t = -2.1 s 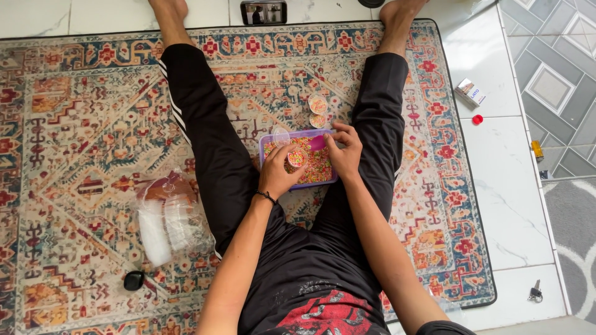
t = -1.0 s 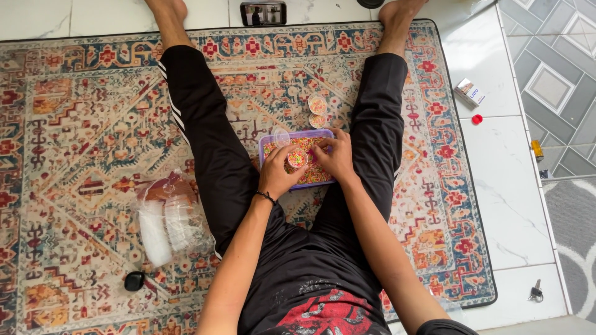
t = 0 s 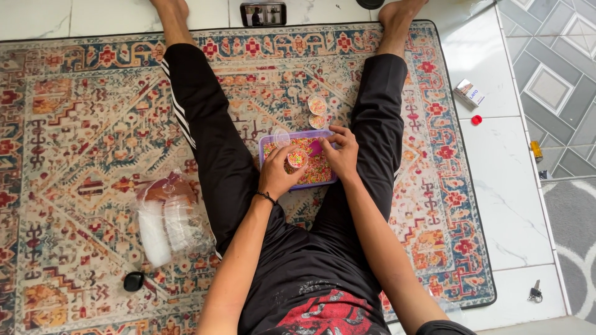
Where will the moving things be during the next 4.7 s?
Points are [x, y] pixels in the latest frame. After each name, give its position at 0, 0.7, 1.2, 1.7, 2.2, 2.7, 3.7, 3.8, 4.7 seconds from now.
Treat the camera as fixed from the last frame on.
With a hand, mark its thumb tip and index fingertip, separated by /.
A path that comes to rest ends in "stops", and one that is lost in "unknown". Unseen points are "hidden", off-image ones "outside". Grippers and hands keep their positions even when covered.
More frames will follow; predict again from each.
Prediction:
right hand: [321, 140]/[323, 142] [325, 138]/[327, 140] [322, 138]/[323, 141] [315, 149]/[318, 150] [318, 147]/[321, 150] [316, 145]/[320, 146] [315, 156]/[321, 159] [315, 156]/[321, 159] [317, 141]/[320, 145]

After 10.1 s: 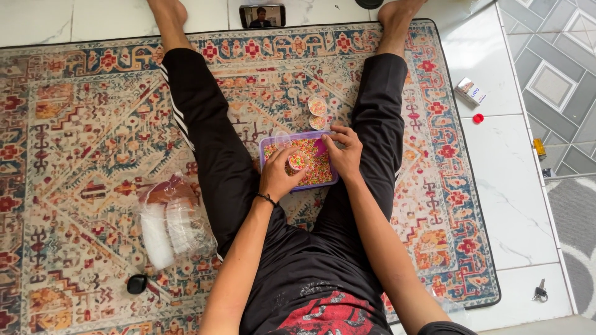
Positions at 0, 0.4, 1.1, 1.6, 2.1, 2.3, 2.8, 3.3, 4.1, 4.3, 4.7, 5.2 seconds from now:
small magenta plastic spoon: [322, 145] [321, 145] [320, 146] [310, 148] [314, 148] [315, 149] [318, 149] [313, 144] [316, 144] stops
right hand: [323, 136]/[326, 138] [324, 136]/[327, 137] [324, 137]/[326, 138] [313, 139]/[315, 141] [312, 151]/[317, 147] [317, 152]/[319, 150] [322, 141]/[323, 141] [317, 138]/[317, 137] [319, 137]/[320, 136] [321, 138]/[322, 137] [319, 142]/[322, 143] [321, 144]/[325, 145]

